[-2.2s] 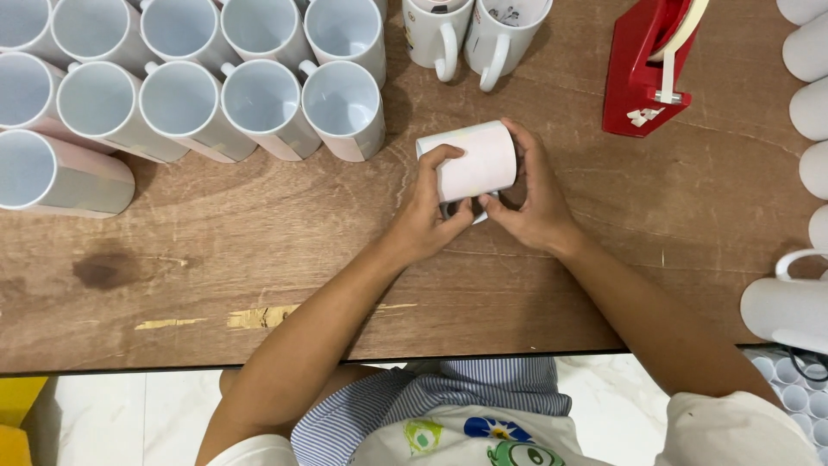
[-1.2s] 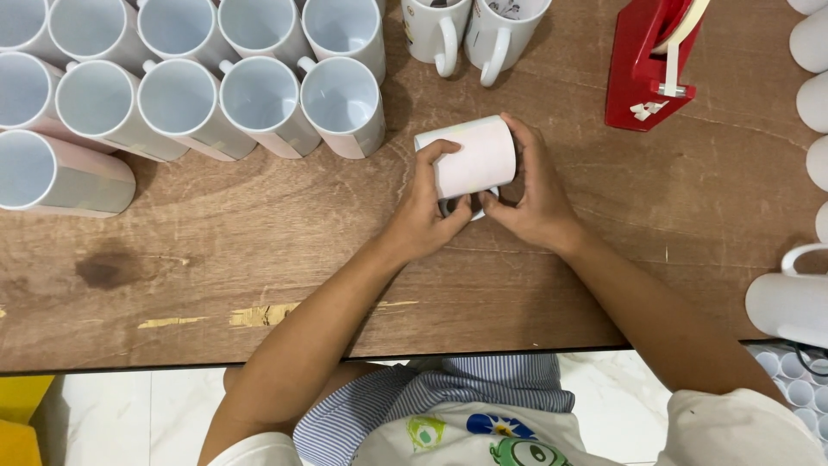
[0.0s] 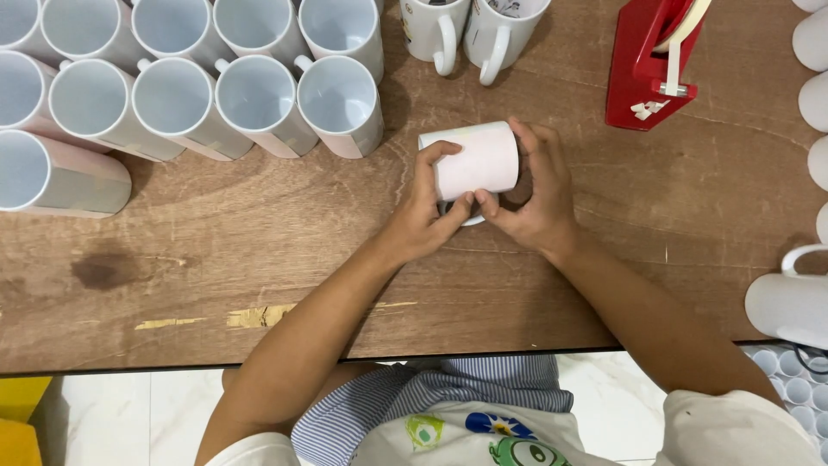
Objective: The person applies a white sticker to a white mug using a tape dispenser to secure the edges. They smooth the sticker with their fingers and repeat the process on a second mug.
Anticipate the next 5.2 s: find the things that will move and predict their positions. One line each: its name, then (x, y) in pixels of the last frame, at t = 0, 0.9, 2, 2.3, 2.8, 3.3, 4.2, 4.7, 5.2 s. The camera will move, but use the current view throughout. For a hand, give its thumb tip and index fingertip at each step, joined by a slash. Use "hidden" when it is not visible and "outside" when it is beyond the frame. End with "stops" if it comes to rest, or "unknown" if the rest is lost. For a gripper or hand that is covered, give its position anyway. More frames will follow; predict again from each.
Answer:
white mug wrapped in pale pink sticker: (470, 160) (468, 160) (466, 166) (466, 154) (475, 161) (473, 159) (475, 162) (480, 164) (486, 169)
left hand: (467, 197)/(455, 151) (470, 198)/(453, 151) (442, 169)/(418, 128) (452, 201)/(437, 167) (464, 197)/(452, 168) (461, 195)/(453, 169) (460, 197)/(452, 170) (468, 201)/(467, 173) (477, 210)/(480, 191)
right hand: (478, 191)/(512, 117) (496, 178)/(508, 119) (478, 182)/(504, 128) (482, 196)/(528, 149) (486, 199)/(524, 113) (480, 192)/(519, 113) (483, 196)/(523, 117) (488, 198)/(529, 125) (490, 197)/(536, 134)

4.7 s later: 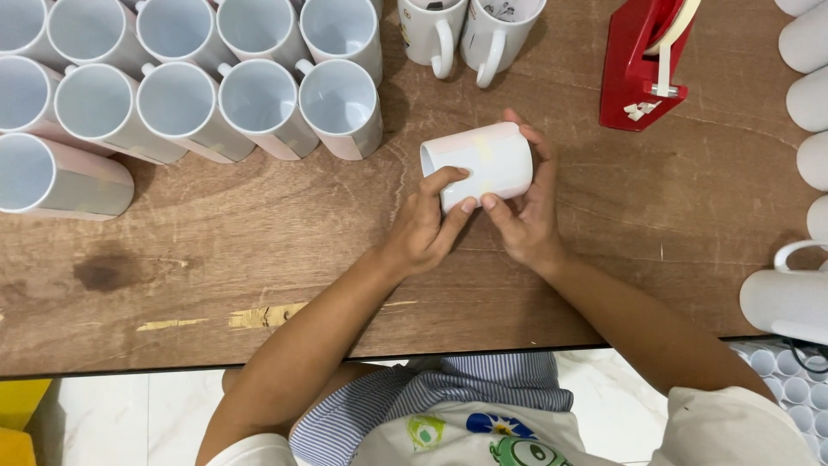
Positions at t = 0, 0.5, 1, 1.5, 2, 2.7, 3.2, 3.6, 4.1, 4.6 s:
left hand: (467, 201)/(465, 173) (475, 210)/(477, 191) (470, 207)/(464, 180) (476, 216)/(462, 167) (479, 217)/(472, 179) stops
right hand: (485, 198)/(525, 126) (488, 196)/(532, 135) (489, 199)/(517, 121) (488, 189)/(493, 124) (484, 182)/(487, 138) stops

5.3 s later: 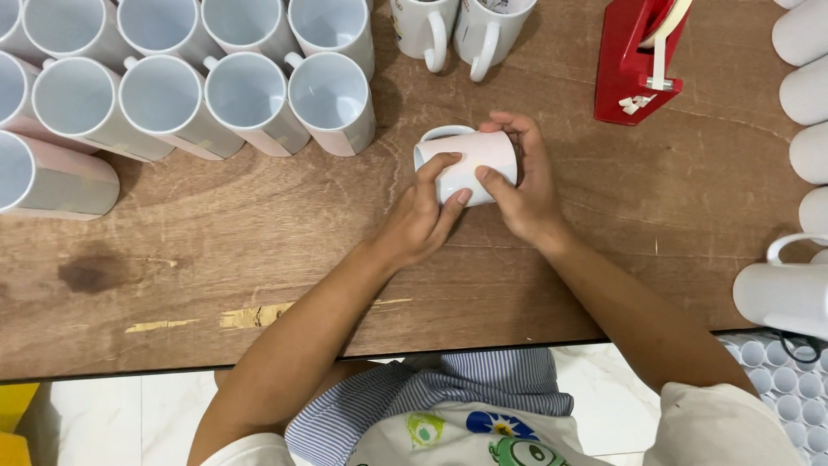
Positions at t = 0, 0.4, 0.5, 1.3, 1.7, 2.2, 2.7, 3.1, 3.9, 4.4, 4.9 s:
white mug wrapped in pale pink sticker: (466, 168) (477, 175) (471, 169) (460, 157) (457, 163) (464, 174) (474, 167) (471, 161) (433, 226) (260, 240) (133, 202)
left hand: (461, 191)/(456, 159) (474, 210)/(472, 181) (477, 208)/(481, 187) (461, 205)/(443, 140) (464, 204)/(459, 152) (470, 213)/(471, 178) (430, 188)/(431, 134) (447, 195)/(439, 133) (413, 309)/(392, 256) (280, 297)/(207, 267) (171, 264)/(103, 244)
right hand: (479, 173)/(494, 119) (490, 157)/(518, 127) (498, 154)/(522, 117) (473, 174)/(513, 100) (465, 185)/(496, 116) (473, 195)/(476, 123) (453, 211)/(480, 131) (463, 197)/(496, 117) (417, 271)/(445, 197) (288, 278)/(269, 207) (162, 245)/(145, 173)

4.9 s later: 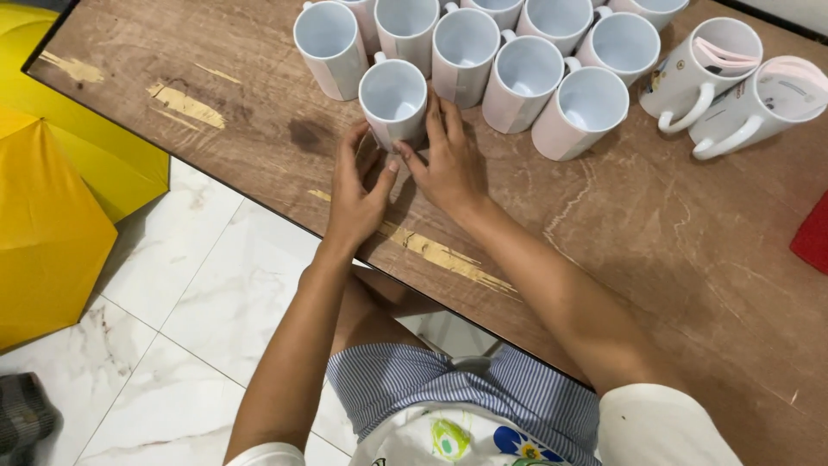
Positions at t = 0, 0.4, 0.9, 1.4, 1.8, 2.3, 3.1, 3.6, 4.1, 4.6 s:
white mug wrapped in pale pink sticker: (395, 104) (387, 84) (382, 76) stops
left hand: (401, 161)/(369, 120) (390, 159)/(363, 118) (401, 164)/(369, 114) (404, 164)/(383, 161) (521, 302)/(518, 245) (731, 364)/(747, 321) outside outside outside outside
right hand: (397, 145)/(429, 87) (385, 122)/(418, 72) (380, 114)/(415, 65) (399, 152)/(441, 83) (516, 283)/(509, 240) (775, 348)/(785, 336) outside outside outside outside

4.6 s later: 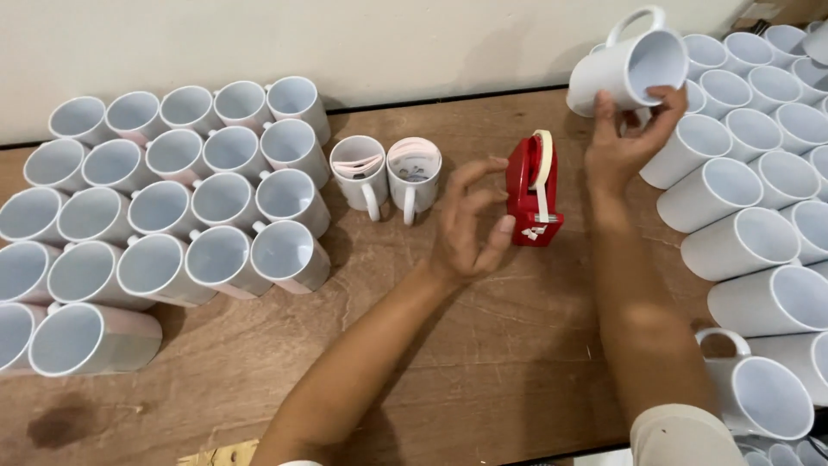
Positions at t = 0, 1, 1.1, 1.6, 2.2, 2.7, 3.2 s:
plain white mug: (627, 75) (402, 193) (416, 193) (335, 207) (274, 214) (271, 212) (283, 213)
left hand: (506, 216)/(505, 192) (377, 194)/(393, 165) (359, 218)/(382, 194) (314, 235)/(255, 255) (223, 248)/(163, 282) (220, 243)/(159, 277) (230, 243)/(174, 276)
right hand: (602, 93)/(646, 95) (397, 249)/(394, 165) (392, 254)/(413, 156) (447, 210)/(432, 120) (387, 165)/(375, 158) (324, 146)/(338, 157) (352, 153)/(355, 152)

